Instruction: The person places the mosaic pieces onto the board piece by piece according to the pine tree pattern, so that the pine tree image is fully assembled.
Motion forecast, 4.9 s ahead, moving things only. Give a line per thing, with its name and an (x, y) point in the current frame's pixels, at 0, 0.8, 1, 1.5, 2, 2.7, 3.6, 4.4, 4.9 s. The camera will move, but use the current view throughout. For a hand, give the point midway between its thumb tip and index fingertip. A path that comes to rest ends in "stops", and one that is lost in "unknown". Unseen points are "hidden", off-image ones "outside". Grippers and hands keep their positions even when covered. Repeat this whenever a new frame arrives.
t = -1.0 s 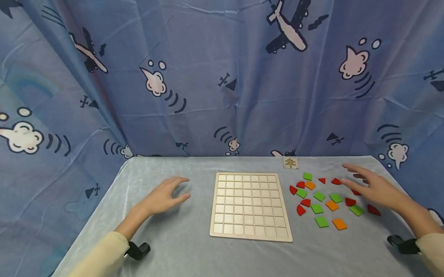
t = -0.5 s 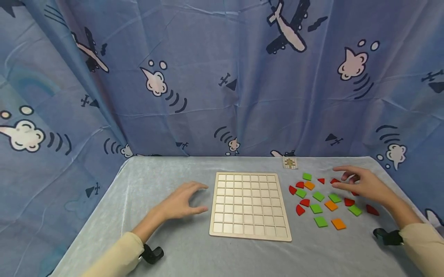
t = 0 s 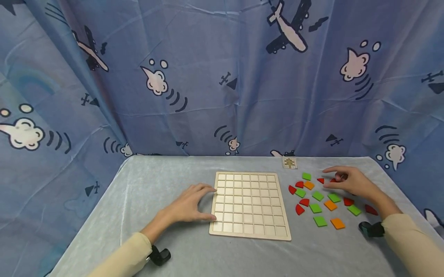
small red triangle piece: (321, 180) (321, 180) (321, 179) (321, 179) (314, 178) (294, 174) (273, 177) (251, 174) (247, 175)
right hand: (330, 179) (326, 182) (327, 182) (326, 181) (319, 180) (300, 175) (279, 176) (260, 173) (255, 174)

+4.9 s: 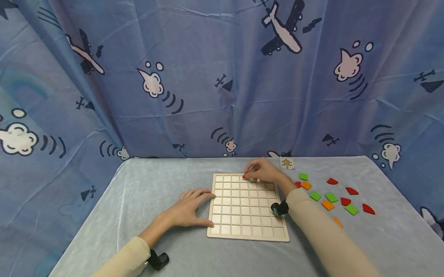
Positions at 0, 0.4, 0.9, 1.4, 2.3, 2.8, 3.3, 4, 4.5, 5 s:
red quarter-circle piece: (289, 190) (289, 190) (289, 190) (289, 190) (289, 190) (289, 190) (289, 189) (291, 189) (290, 188) (282, 184)
right hand: (252, 174) (250, 177) (250, 179) (251, 177) (283, 177) (293, 187) (295, 190) (297, 188) (296, 186) (289, 182)

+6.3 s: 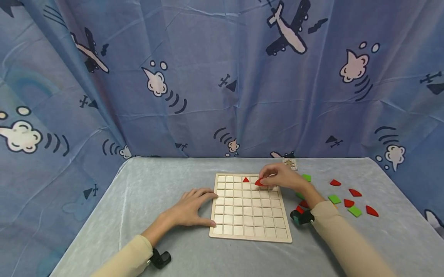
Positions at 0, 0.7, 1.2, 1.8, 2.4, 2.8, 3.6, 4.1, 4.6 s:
red quarter-circle piece: (259, 182) (246, 183) (240, 184) stops
right hand: (267, 180) (253, 180) (248, 181) (246, 184) (245, 185) (246, 185) (267, 180) (288, 178) (303, 183)

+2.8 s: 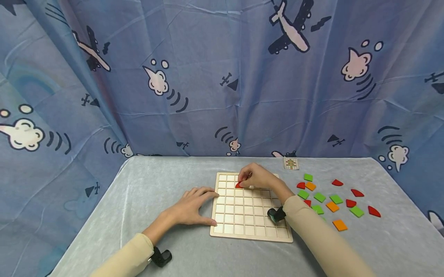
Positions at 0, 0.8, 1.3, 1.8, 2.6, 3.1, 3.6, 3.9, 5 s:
red quarter-circle piece: (301, 185) (301, 185) (301, 185) (301, 185) (302, 185) (303, 184) (303, 183) (304, 183) (290, 178)
right hand: (248, 184) (269, 179) (290, 178) (305, 183) (307, 185) (309, 186) (310, 182) (311, 181) (295, 177)

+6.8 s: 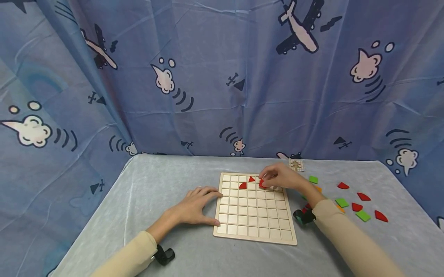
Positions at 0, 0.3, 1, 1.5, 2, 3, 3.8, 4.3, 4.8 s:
right hand: (268, 181) (266, 183) (266, 184) (267, 185) (265, 184) (260, 181) (277, 175) (301, 176) (315, 177)

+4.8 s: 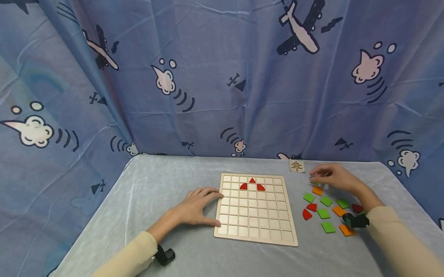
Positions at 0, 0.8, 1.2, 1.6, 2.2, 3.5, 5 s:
green square piece: (315, 180) (314, 180) (315, 181) (314, 179) (296, 181) (261, 187) (252, 187)
right hand: (316, 178) (319, 181) (320, 179) (320, 177) (304, 179) (268, 184) (260, 185)

